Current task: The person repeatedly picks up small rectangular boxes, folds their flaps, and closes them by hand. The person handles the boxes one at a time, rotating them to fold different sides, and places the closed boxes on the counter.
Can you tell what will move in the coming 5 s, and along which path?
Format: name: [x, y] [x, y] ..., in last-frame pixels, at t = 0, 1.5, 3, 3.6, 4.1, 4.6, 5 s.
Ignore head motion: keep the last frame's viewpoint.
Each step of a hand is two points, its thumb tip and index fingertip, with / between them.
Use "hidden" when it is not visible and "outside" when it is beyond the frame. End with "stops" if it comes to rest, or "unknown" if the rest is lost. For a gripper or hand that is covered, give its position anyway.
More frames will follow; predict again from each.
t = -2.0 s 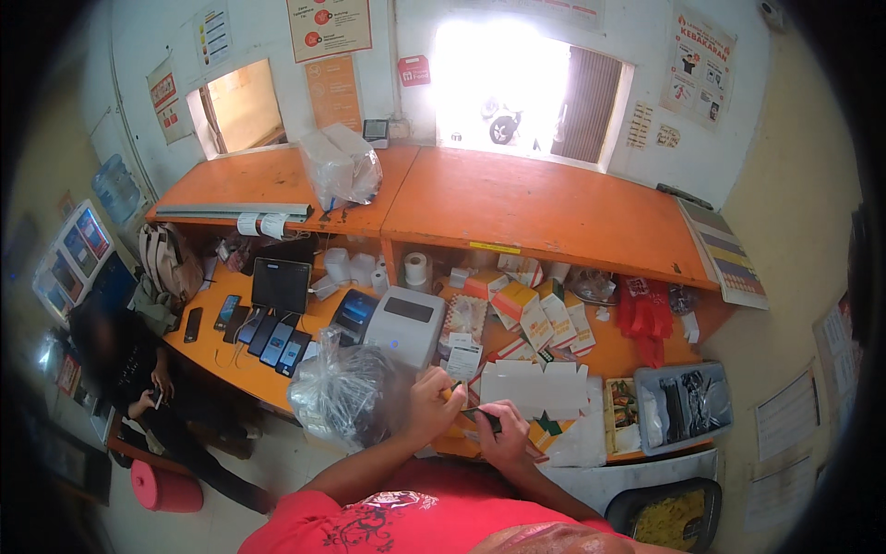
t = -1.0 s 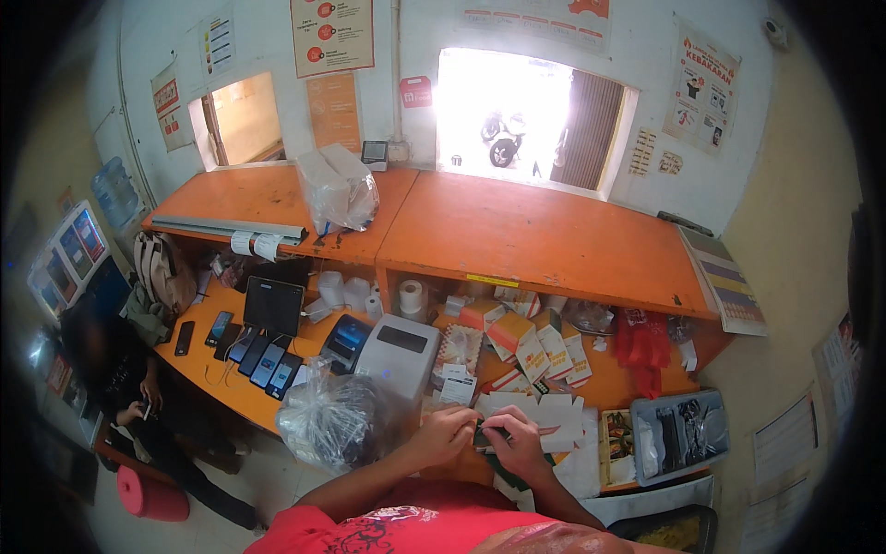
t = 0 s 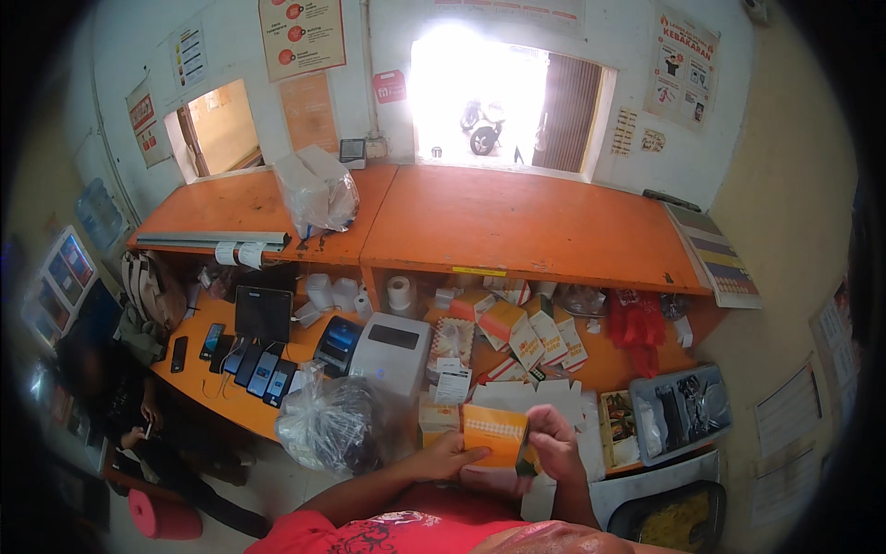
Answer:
printed cardboard food box: [494, 443] [463, 427] [448, 432] [468, 427] [453, 401] [444, 408] [450, 427]
left hand: [488, 454]/[492, 453] [469, 427]/[469, 426] [467, 438]/[469, 427] [487, 471]/[504, 463] [477, 435]/[478, 426] [467, 416]/[468, 412] [484, 450]/[483, 442]
right hand: [530, 438]/[529, 420] [468, 435]/[482, 415] [477, 440]/[481, 438] [525, 408]/[520, 395] [501, 433]/[502, 427] [486, 437]/[489, 431] [489, 433]/[494, 431]

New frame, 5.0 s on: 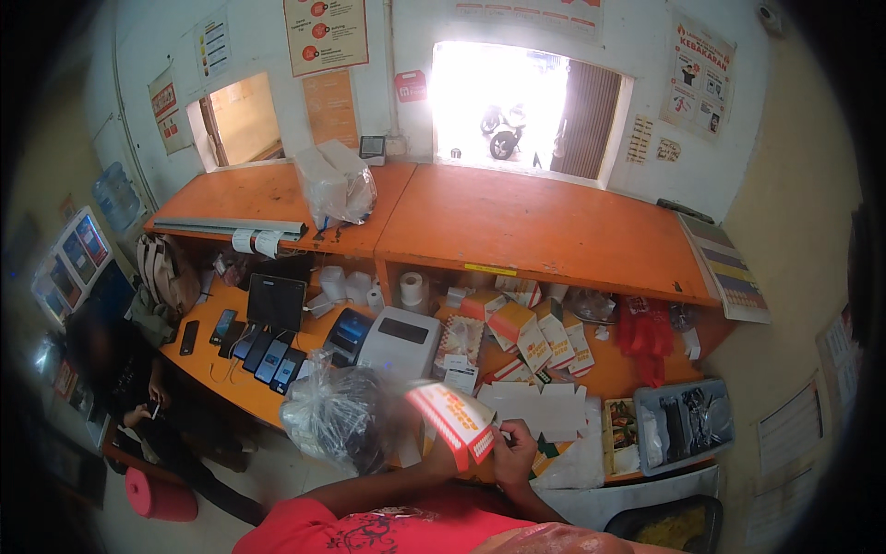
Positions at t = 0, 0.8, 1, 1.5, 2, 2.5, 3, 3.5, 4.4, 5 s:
printed cardboard food box: [454, 422] [436, 434] [439, 430] [443, 387] [474, 392] [474, 448] [478, 436] [437, 424] stops
left hand: [486, 447]/[485, 440] [481, 444]/[479, 438] [477, 442]/[475, 436] [457, 413]/[462, 412] [436, 417]/[436, 400] [462, 456]/[473, 429] [460, 449]/[457, 448] [463, 425]/[462, 437] [473, 428]/[473, 415] [468, 432]/[470, 421]
right hand: [491, 431]/[497, 430] [489, 433]/[493, 430] [490, 430]/[492, 426] [498, 421]/[496, 401] [507, 419]/[496, 408] [477, 448]/[476, 441] [481, 445]/[483, 442] [475, 427]/[479, 421] [480, 421]/[481, 420] [481, 430]/[482, 426]

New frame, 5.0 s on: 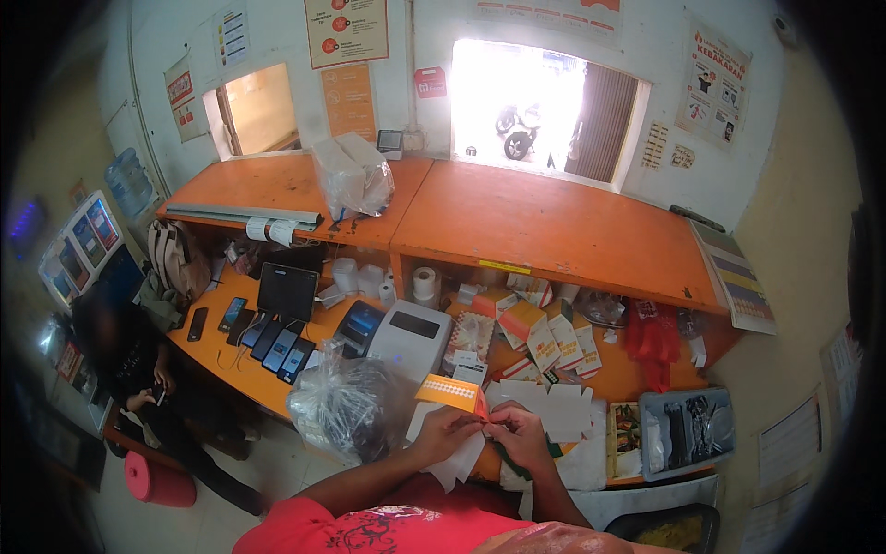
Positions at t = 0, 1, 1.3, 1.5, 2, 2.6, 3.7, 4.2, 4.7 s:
printed cardboard food box: [451, 418] [450, 380] [484, 462] [491, 462] [483, 444] [475, 429] [479, 441] [478, 448] [494, 440]
left hand: [476, 428]/[478, 417] [459, 402]/[461, 392] [475, 467]/[479, 455] [459, 423]/[458, 401] [480, 438]/[473, 426] [471, 420]/[461, 419] [470, 439]/[476, 436] [475, 430]/[475, 402] [481, 454]/[483, 447]
right hand: [489, 426]/[489, 422] [478, 410]/[471, 402] [484, 430]/[485, 430] [501, 430]/[503, 438] [492, 438]/[487, 430] [482, 438]/[487, 433] [481, 446]/[483, 441] [492, 449]/[491, 448] [520, 426]/[518, 411]

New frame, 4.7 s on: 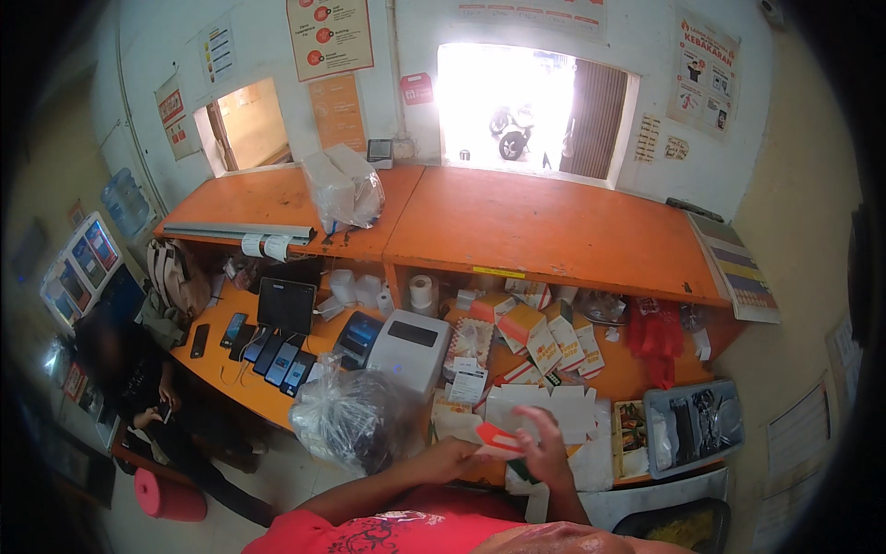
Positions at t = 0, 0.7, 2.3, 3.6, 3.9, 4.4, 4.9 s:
printed cardboard food box: [496, 446] [466, 448] [446, 434] [471, 444] [476, 453] [484, 434] [486, 464]
left hand: [484, 460]/[486, 452] [490, 455]/[492, 443] [468, 439]/[469, 432] [452, 423]/[457, 431] [471, 431]/[469, 421] [474, 446]/[470, 426] [460, 457]/[470, 436]
right hand: [521, 431]/[518, 416] [489, 441]/[495, 425] [482, 439]/[480, 435] [495, 425]/[487, 423] [501, 426]/[496, 435] [504, 434]/[502, 420] [500, 463]/[490, 446]

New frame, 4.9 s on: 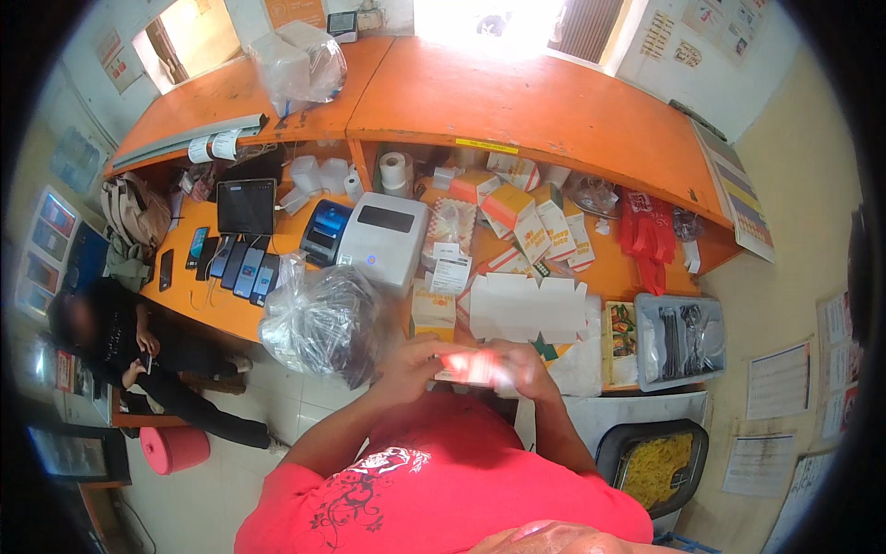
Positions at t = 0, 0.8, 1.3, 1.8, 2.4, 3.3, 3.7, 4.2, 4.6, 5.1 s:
printed cardboard food box: [475, 368] [429, 315] stops
printed cardboard food box: [527, 307] [525, 307] [521, 311] [471, 368] [423, 405] [434, 379] [477, 366] [489, 359] [475, 401] [452, 374]
left hand: [446, 363]/[457, 338] [408, 352]/[409, 334] [422, 357]/[425, 339] [437, 354]/[436, 331] [406, 386]/[409, 366] [423, 366]/[435, 356] [463, 353]/[472, 346] [478, 350]/[486, 341] [471, 382]/[482, 361] [451, 391]/[456, 385]
right hand: [490, 366]/[478, 347] [503, 339]/[495, 312] [524, 305]/[524, 301] [495, 347]/[495, 341] [438, 357]/[435, 355] [446, 374]/[448, 371] [482, 360]/[488, 358] [497, 355]/[502, 350] [475, 385]/[471, 377] [491, 365]/[481, 346]

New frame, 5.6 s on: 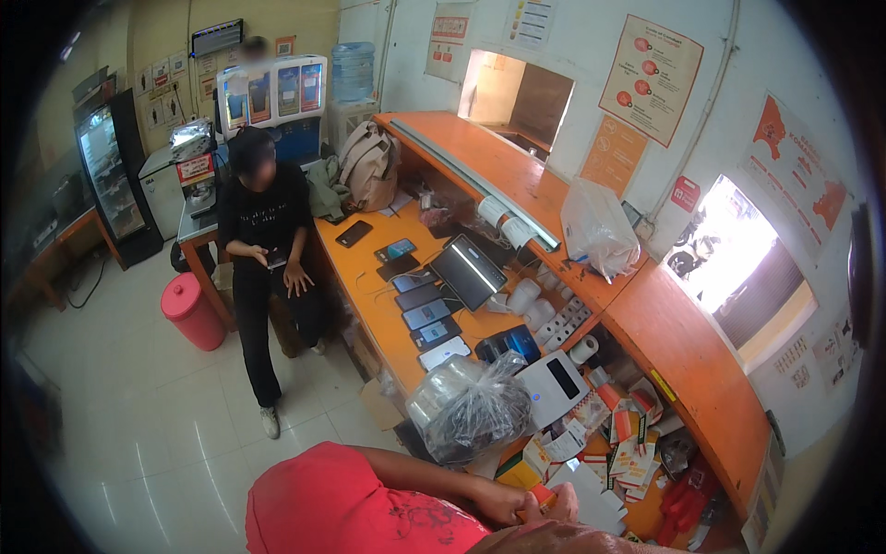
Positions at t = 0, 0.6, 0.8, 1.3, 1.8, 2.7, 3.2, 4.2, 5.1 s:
printed cardboard food box: [541, 500] [545, 486] [543, 485] [564, 466] [560, 465] [546, 465] [578, 488] [552, 451] [566, 436]
left hand: [520, 528]/[532, 525] [547, 504]/[553, 481] [554, 495]/[553, 482] [570, 468]/[563, 473] [584, 469]/[591, 459] [547, 493]/[552, 485] [543, 500]/[559, 498] [549, 464]/[557, 469] [558, 470]/[562, 465]
right hand: [530, 499]/[552, 497] [554, 482]/[565, 481] [556, 473]/[569, 471] [564, 472]/[582, 466] [586, 476]/[591, 466] [559, 496]/[566, 494] [592, 494]/[599, 481] [559, 522]/[554, 510] [554, 493]/[562, 487]

